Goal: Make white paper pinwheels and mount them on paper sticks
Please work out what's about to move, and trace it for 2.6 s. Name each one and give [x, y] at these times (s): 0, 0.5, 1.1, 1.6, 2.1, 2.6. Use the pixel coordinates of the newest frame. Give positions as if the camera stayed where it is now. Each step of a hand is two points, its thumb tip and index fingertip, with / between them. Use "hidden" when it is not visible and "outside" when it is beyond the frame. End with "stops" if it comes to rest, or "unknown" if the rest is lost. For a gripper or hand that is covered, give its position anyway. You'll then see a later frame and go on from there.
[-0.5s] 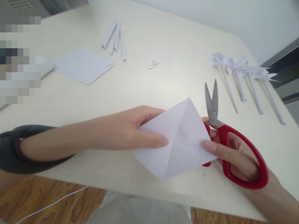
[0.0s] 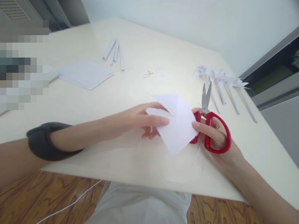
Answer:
white paper square with diagonal cuts: [176, 123] [177, 118] [183, 108] [174, 94] [144, 73] [150, 93]
red-handled scissors: [206, 116] [218, 114] [216, 118] [209, 108] [194, 116] [183, 128]
left hand: [172, 122]/[175, 124] [173, 122]/[171, 124] [178, 134]/[174, 140] [175, 125]/[154, 135] [151, 103]/[132, 119] [145, 122]/[143, 135]
right hand: [194, 123]/[193, 116] [204, 119]/[204, 109] [197, 125]/[199, 121] [186, 117]/[193, 113] [198, 113]/[181, 122] [181, 127]/[168, 141]

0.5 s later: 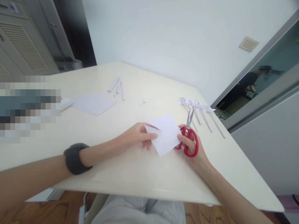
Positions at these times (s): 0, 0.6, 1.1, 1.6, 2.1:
white paper square with diagonal cuts: [164, 134] [167, 128] [162, 119] [143, 107] [145, 118]
red-handled scissors: [188, 131] [188, 133] [182, 127] [174, 132] [168, 141]
left hand: [161, 136]/[161, 139] [165, 144]/[163, 150] [163, 138]/[149, 146] [147, 125]/[134, 136] [142, 139]/[139, 150]
right hand: [180, 134]/[181, 128] [177, 138]/[179, 136] [169, 133]/[174, 131] [175, 130]/[167, 137] [166, 139]/[159, 152]

